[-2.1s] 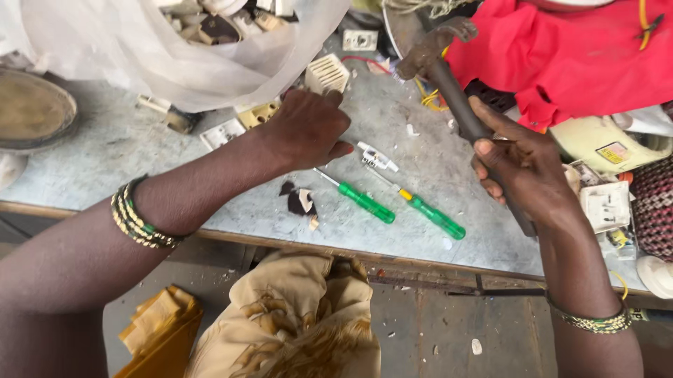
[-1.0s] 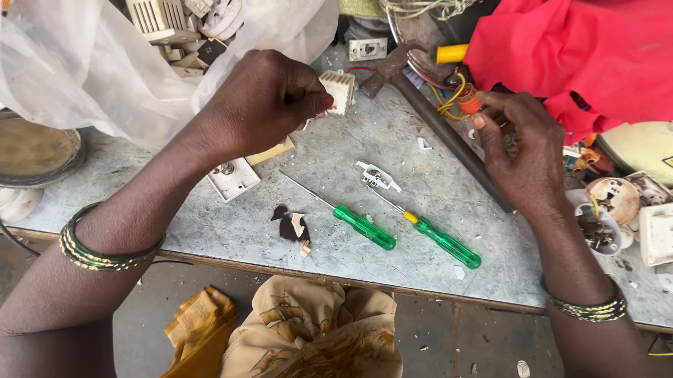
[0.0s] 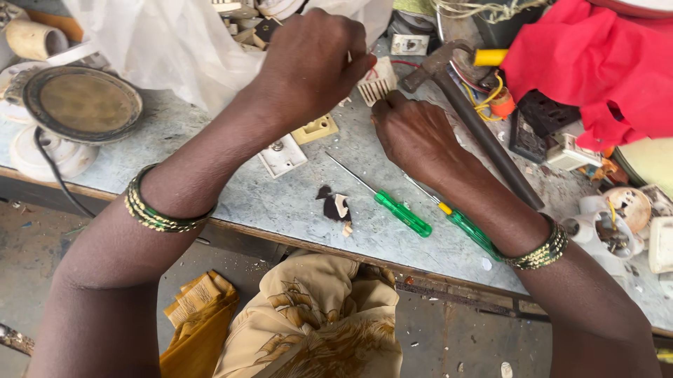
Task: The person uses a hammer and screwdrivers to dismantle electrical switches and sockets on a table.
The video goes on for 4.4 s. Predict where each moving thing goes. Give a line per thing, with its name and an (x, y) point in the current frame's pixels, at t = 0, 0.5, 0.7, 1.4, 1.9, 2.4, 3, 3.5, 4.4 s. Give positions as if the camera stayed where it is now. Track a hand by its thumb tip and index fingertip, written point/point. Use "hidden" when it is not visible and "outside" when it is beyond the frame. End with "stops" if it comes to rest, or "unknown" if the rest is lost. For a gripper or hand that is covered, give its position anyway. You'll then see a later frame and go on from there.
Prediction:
small white switch with metal terminals: (417, 176) (417, 176) (417, 176) (413, 150) (421, 143) (432, 161) (438, 158) (438, 162) (397, 147)
small metal terminal piece: (494, 179) (633, 235) (629, 235) hidden hidden hidden hidden hidden hidden
left hand: (371, 53)/(352, 58) (475, 286)/(468, 283) (477, 307)/(472, 300) (420, 152)/(414, 139) (416, 131)/(418, 138) (416, 156)/(430, 146) (416, 139)/(425, 150) (418, 154)/(420, 152) (378, 152)/(366, 154)
right hand: (378, 123)/(386, 120) (632, 232)/(631, 216) (639, 240)/(637, 225) (432, 176)/(434, 162) (444, 152)/(436, 138) (444, 170)/(451, 129) (461, 159)/(457, 142) (467, 151)/(456, 142) (461, 150)/(471, 147)

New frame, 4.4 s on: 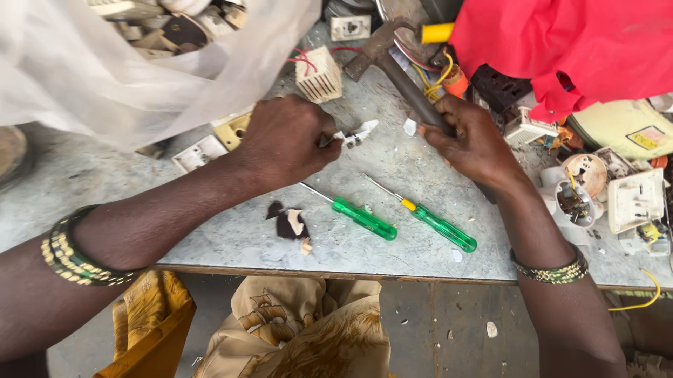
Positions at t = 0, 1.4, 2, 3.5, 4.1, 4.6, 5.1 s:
claw hammer with dark handle: (417, 103) (435, 138) (423, 149) (427, 137) (441, 134) (443, 136) (447, 133)
small white switch with metal terminals: (354, 135) (360, 133) (348, 129) (362, 120) (360, 118) (356, 106) (363, 112)
left hand: (333, 146)/(321, 149) (343, 133)/(329, 130) (338, 139)/(328, 128) (337, 119)/(338, 113) (343, 128)/(331, 130) (336, 125)/(328, 131) (345, 119)/(338, 111)
right hand: (421, 132)/(430, 128) (451, 189)/(459, 141) (441, 201)/(441, 152) (445, 185)/(445, 140) (461, 184)/(468, 140) (459, 186)/(462, 143) (460, 182)/(469, 137)

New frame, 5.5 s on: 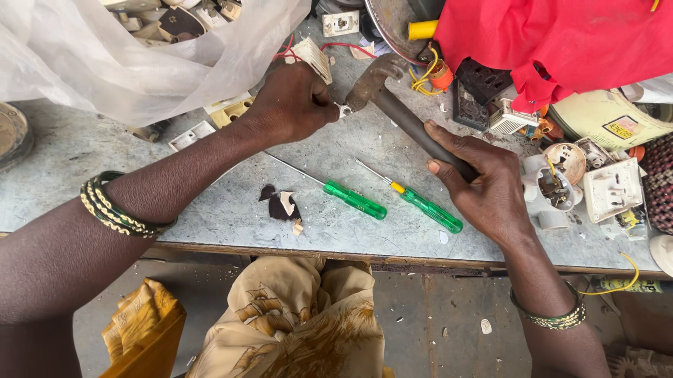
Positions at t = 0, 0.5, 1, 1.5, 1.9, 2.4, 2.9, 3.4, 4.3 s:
claw hammer with dark handle: (412, 126) (420, 123) (416, 124) (440, 120) (429, 119) (448, 112) (431, 116) (516, 89) (454, 97)
small white switch with metal terminals: (343, 110) (345, 105) (350, 111) (361, 109) (361, 109) (361, 109) (361, 109) (361, 109) (356, 98)
left hand: (334, 115)/(324, 115) (332, 113)/(322, 114) (330, 118)/(318, 115) (324, 106)/(301, 112) (318, 100)/(290, 104) (381, 156)/(363, 52) (371, 160)/(350, 51) (369, 159)/(346, 50) (341, 109)/(338, 92)
right hand: (434, 165)/(436, 123) (440, 164)/(441, 121) (439, 160)/(440, 118) (454, 161)/(460, 119) (446, 159)/(453, 118) (455, 161)/(467, 119) (455, 162)/(466, 123) (484, 151)/(506, 112) (460, 135)/(470, 91)

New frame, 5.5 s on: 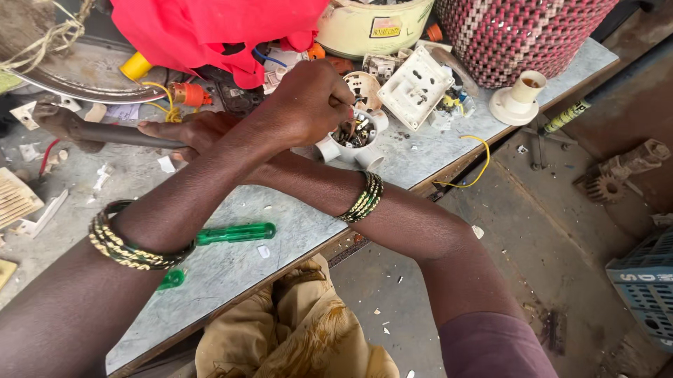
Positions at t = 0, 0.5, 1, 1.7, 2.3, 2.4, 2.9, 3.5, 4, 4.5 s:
claw hammer with dark handle: (131, 135) (176, 120) (192, 119) (190, 131) (219, 142) (212, 170) (199, 176) (255, 94) (321, 110) (305, 113)
small white switch with metal terminals: (102, 176) (102, 176) (102, 176) (177, 198) (152, 188) stops
left hand: (347, 113)/(346, 116) (320, 192)/(341, 173) (258, 337)/(282, 281) (172, 209)/(167, 205) (168, 223)/(143, 193) (181, 227)/(149, 188) (192, 221)/(130, 137) (174, 168)/(164, 140) (236, 96)/(230, 89) (145, 139)/(148, 123)
right hand: (168, 158)/(145, 123) (219, 134)/(191, 109) (221, 136)/(191, 104) (215, 158)/(197, 124) (254, 179)/(227, 128) (253, 202)/(224, 153) (233, 216)/(203, 165) (279, 131)/(259, 67) (345, 149)/(331, 91) (326, 147)/(311, 92)

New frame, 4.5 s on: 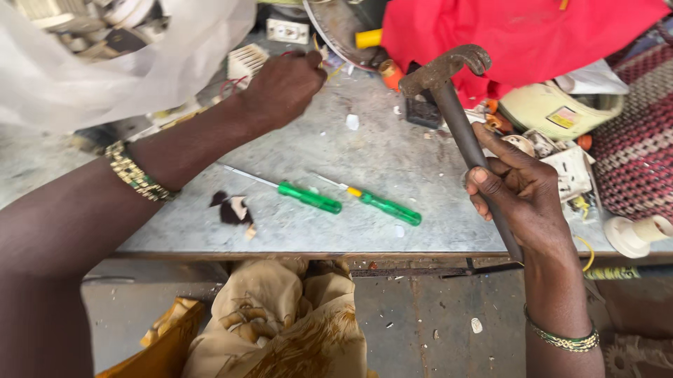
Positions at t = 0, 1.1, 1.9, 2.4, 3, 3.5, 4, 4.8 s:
claw hammer with dark handle: (466, 142) (385, 129) (373, 148) (398, 139) (429, 129) (395, 151) (389, 147) (454, 134)
small white switch with metal terminals: (306, 131) (306, 131) (306, 131) (306, 131) (306, 131) (306, 131) (306, 131) (339, 104)
left hand: (302, 92)/(312, 82) (292, 47)/(322, 74) (296, 93)/(308, 92) (340, 127)/(340, 100) (328, 124)/(322, 107) (319, 76)/(325, 82) (308, 52)/(334, 75) (359, 105)/(362, 96)
right hand: (471, 175)/(477, 129) (397, 167)/(396, 120) (390, 182)/(383, 140) unknown

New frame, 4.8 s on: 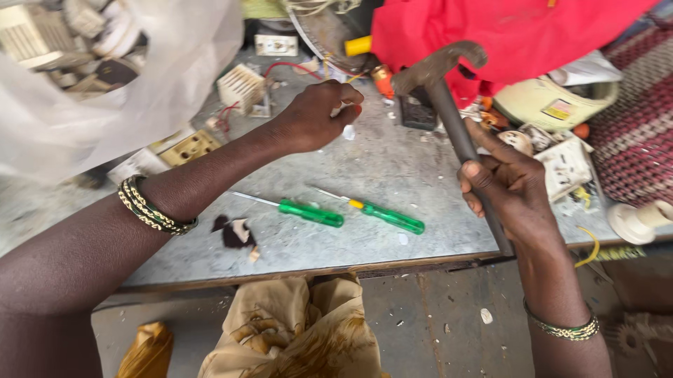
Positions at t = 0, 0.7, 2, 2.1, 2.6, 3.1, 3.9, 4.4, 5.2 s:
claw hammer with dark handle: (460, 136) (452, 161) (392, 110) (369, 131) (365, 124) (369, 118) (360, 140) (370, 144) (393, 114)
small white switch with metal terminals: (338, 109) (310, 105) stops
left hand: (358, 109)/(360, 98) (311, 116)/(325, 105) (299, 50)/(313, 43) (297, 49)/(317, 46) (299, 44)/(315, 35) (295, 38)/(314, 30) (286, 37)/(330, 43) (299, 28)/(321, 26) (306, 79)/(305, 77)
right hand: (464, 168)/(469, 124) (459, 189)/(458, 147) (399, 141)/(404, 97) (375, 157)/(371, 118) (379, 150)/(372, 112) (380, 145)/(376, 103) (370, 162)/(362, 122) (379, 165)/(371, 128) (397, 137)/(398, 92)

